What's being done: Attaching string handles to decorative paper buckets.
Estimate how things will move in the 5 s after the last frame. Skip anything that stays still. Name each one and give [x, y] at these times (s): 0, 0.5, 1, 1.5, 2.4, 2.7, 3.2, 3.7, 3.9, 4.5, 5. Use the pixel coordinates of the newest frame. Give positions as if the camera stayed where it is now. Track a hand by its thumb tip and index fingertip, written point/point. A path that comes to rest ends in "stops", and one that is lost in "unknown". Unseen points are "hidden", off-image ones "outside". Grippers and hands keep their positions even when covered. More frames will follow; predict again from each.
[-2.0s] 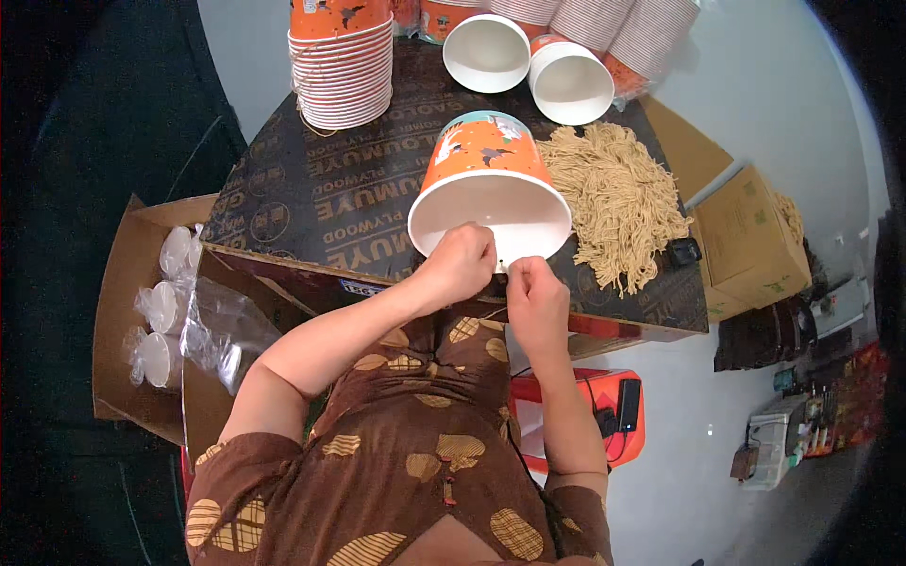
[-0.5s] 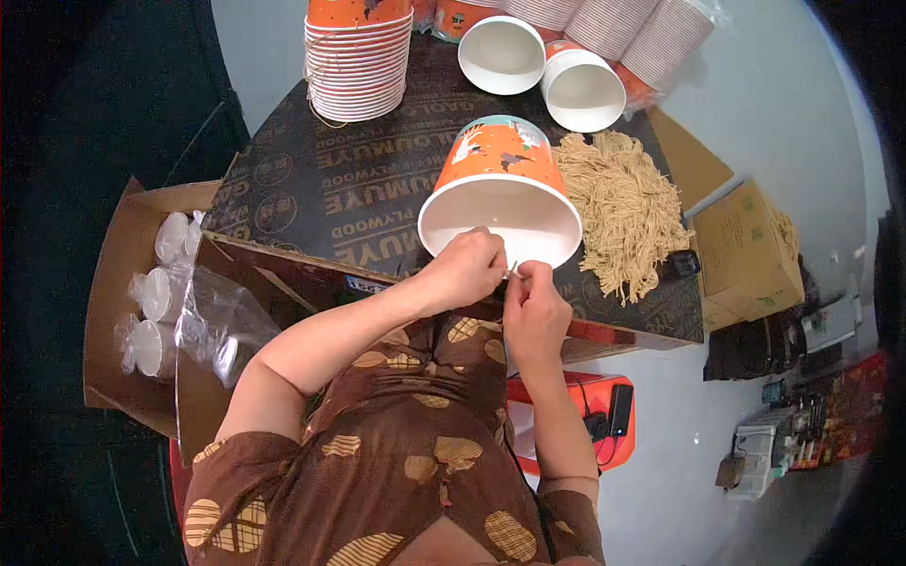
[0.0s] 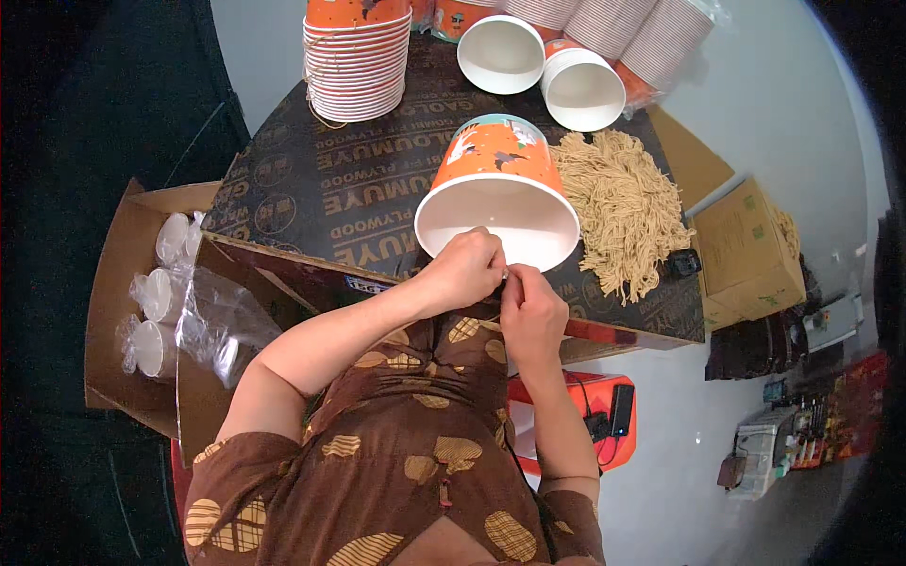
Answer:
orange patterned paper bucket: [497, 192] [497, 191] [499, 191] [496, 189] [497, 188] [496, 177] [485, 175] [488, 224] [476, 228] [446, 213] [469, 208]
tan string: [505, 275] [495, 313] [495, 311] [508, 277] [486, 258] [491, 288] [489, 300] [446, 281] [445, 293] [426, 302] [429, 288]
left hand: [495, 269]/[492, 271] [497, 264]/[494, 265] [494, 272]/[490, 273] [497, 252]/[488, 259] [562, 306]/[585, 272] [459, 147]/[449, 120] [445, 218]/[458, 230] [457, 278]/[483, 294] [448, 282]/[475, 296] [426, 270]/[451, 277] [440, 274]/[479, 281]
right hand: [509, 278]/[513, 269] [512, 274]/[512, 272] [514, 270]/[514, 274] [514, 292]/[518, 292] [495, 328]/[499, 308] [469, 347]/[468, 332] [488, 347]/[484, 340] [568, 341]/[565, 322] [588, 334]/[586, 318] [582, 320]/[578, 300] [497, 345]/[530, 284]

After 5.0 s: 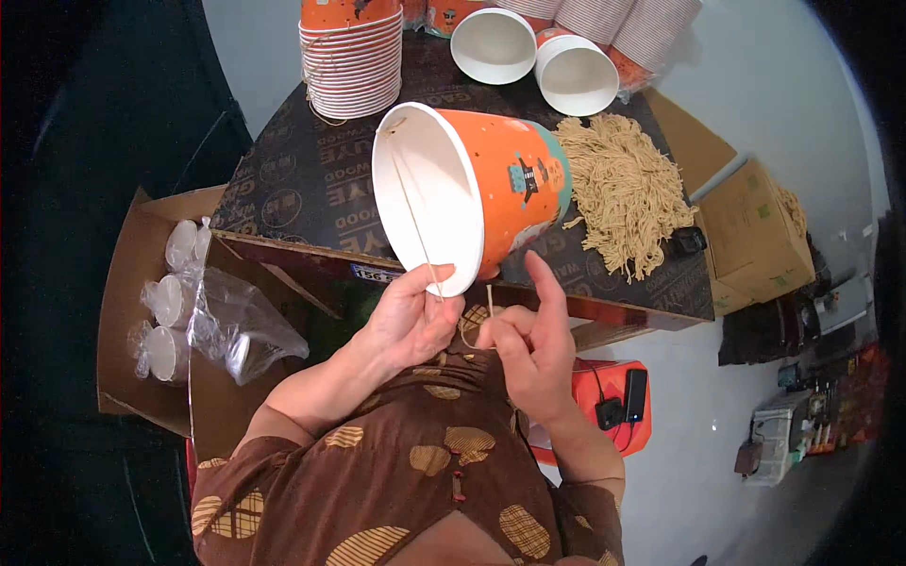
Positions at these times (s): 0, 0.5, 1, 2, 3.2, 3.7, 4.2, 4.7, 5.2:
orange patterned paper bucket: [467, 192] [477, 196] [478, 197] [472, 205] [501, 201] [503, 194] [478, 196] [478, 195] [478, 175]
tan string: [432, 272] [437, 277] [437, 278] [444, 281] [457, 278] [491, 254] [498, 247] [503, 240] [502, 222]
left hand: [442, 257]/[482, 263] [444, 271]/[482, 264] [445, 263]/[486, 264] [445, 263]/[478, 266] [452, 331]/[485, 334] [501, 277]/[508, 250] [492, 254]/[494, 255] [506, 256]/[500, 256] [506, 238]/[501, 237]
right hand: [502, 323]/[531, 261] [487, 332]/[520, 265] [487, 330]/[520, 266] [491, 310]/[490, 303] [516, 274]/[501, 300] [515, 271]/[500, 295] [513, 266]/[500, 292] [515, 264]/[502, 289] [516, 242]/[505, 266]

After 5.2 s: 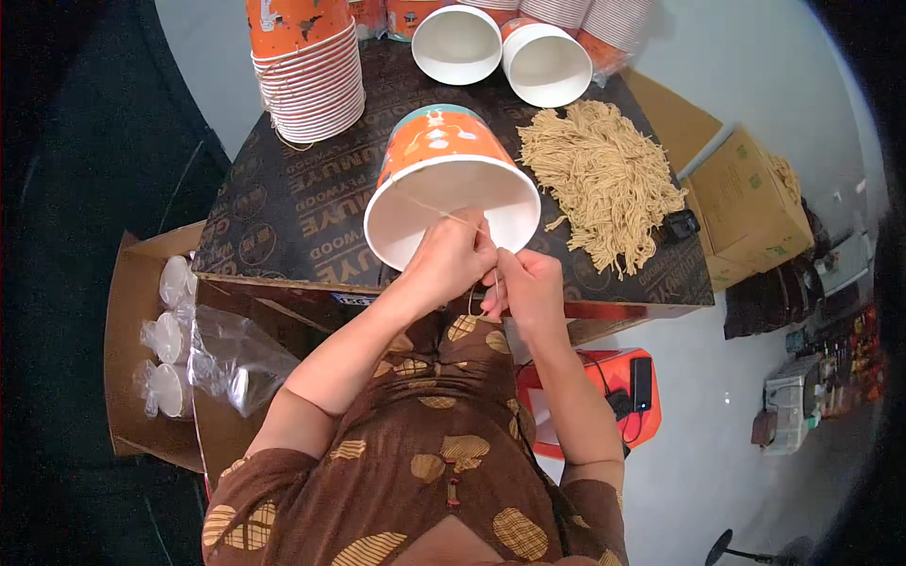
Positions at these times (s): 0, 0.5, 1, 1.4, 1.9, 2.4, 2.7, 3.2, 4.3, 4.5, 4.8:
orange patterned paper bucket: [450, 185] [453, 187] [457, 187] [452, 192] [473, 203] [480, 204] [476, 203] [466, 201] stops
tan string: [480, 231] [478, 239] [489, 280] [474, 273] [470, 279] [476, 284] [473, 285] [476, 280] [466, 275] stops
left hand: [486, 247]/[481, 246] [480, 246]/[483, 243] [481, 242]/[476, 244] [478, 247]/[469, 250] [487, 261]/[477, 265] [491, 271]/[482, 275] [486, 283]/[481, 280] [490, 281]/[487, 277] [478, 271]/[476, 270] [478, 265]/[476, 268] [483, 271]/[476, 271]
right hand: [497, 250]/[488, 276] [499, 250]/[493, 273] [505, 296]/[501, 300] [499, 307]/[497, 304] [508, 300]/[511, 288] [508, 299]/[509, 294] [504, 293]/[503, 288] [506, 290]/[508, 288] [499, 280]/[495, 262] [497, 277]/[493, 260] [490, 275]/[495, 271]

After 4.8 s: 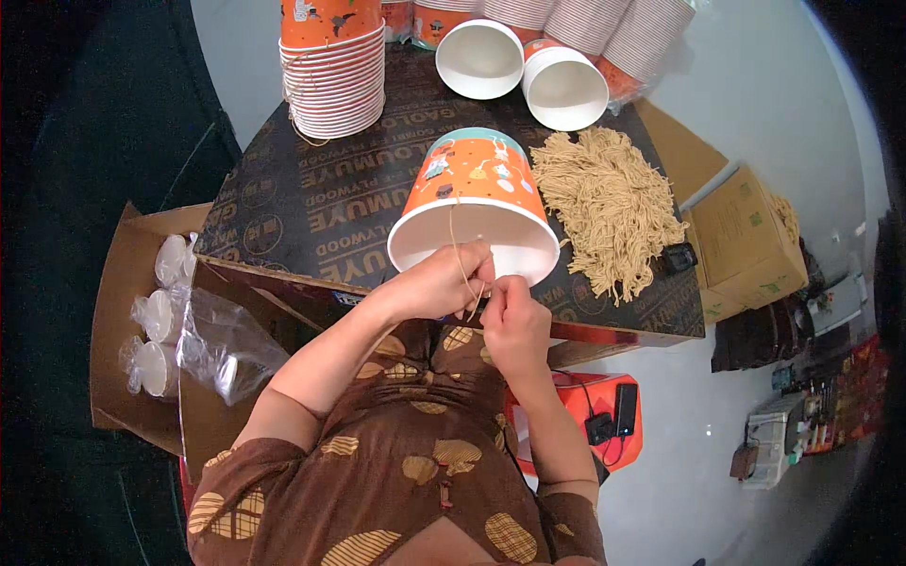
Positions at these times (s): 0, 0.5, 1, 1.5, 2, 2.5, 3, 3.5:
right hand: [491, 290]/[497, 286] [491, 299]/[496, 299] [496, 305]/[498, 302] [507, 286]/[513, 275] [503, 287]/[509, 271] [501, 288]/[494, 262] [499, 286]/[494, 268] [496, 288]/[499, 281]

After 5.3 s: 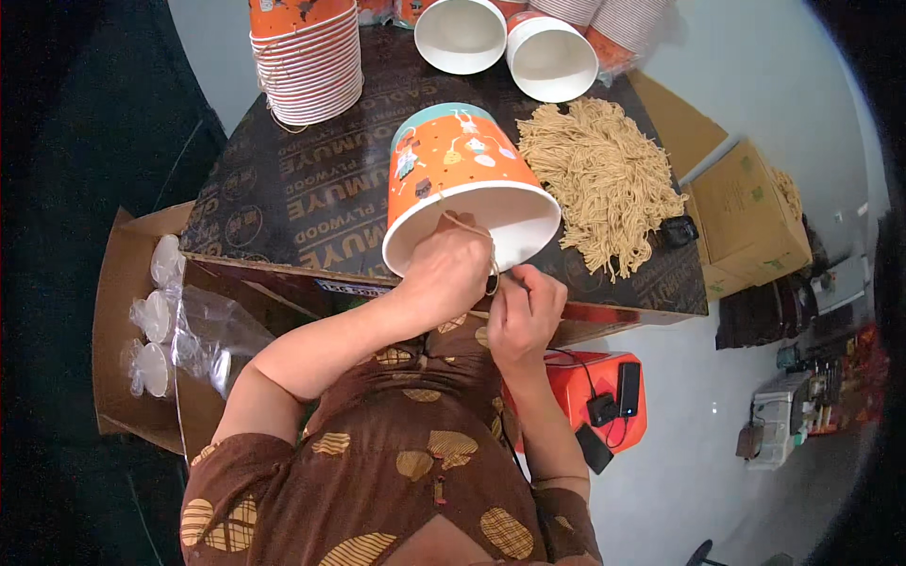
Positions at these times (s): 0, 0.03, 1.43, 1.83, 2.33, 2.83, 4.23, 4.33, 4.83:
orange patterned paper bucket: [466, 190] [465, 191] [478, 191] stops
tan string: [490, 243] [490, 245] [497, 236] [500, 253] [504, 250] [506, 263] [459, 279] stops
left hand: [480, 260]/[472, 263] [479, 259]/[471, 261] [496, 250]/[491, 267] [488, 258]/[482, 266] [486, 258]/[483, 270] [488, 257]/[483, 269] stops
right hand: [503, 291]/[507, 276] [502, 293]/[506, 278] [502, 296]/[505, 291] [501, 291]/[505, 283] [503, 280]/[508, 272] [531, 297]/[555, 278] [518, 318]/[524, 297] [515, 310]/[524, 291] [476, 303]/[481, 294]

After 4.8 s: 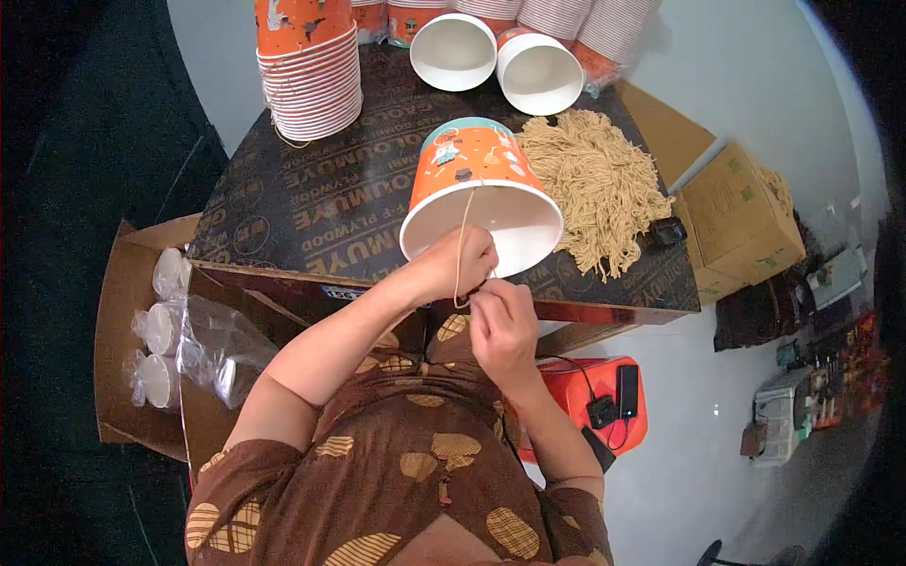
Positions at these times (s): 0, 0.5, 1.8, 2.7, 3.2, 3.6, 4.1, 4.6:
tan string: [457, 280] [477, 273] [489, 275] [486, 264] [486, 266] [484, 266] [487, 270] [475, 275]
left hand: [488, 258]/[479, 270] [488, 260]/[481, 271] [489, 262]/[484, 269] [489, 263]/[487, 272] [490, 265]/[486, 272] [484, 267]/[485, 273] [489, 275]/[488, 275] [487, 276]/[484, 281]
right hand: [474, 306]/[479, 296] [502, 309]/[503, 299] [487, 320]/[487, 315] [499, 298]/[503, 288] [494, 297]/[501, 288] [496, 289]/[504, 285] [497, 278]/[506, 277] [500, 300]/[509, 282]

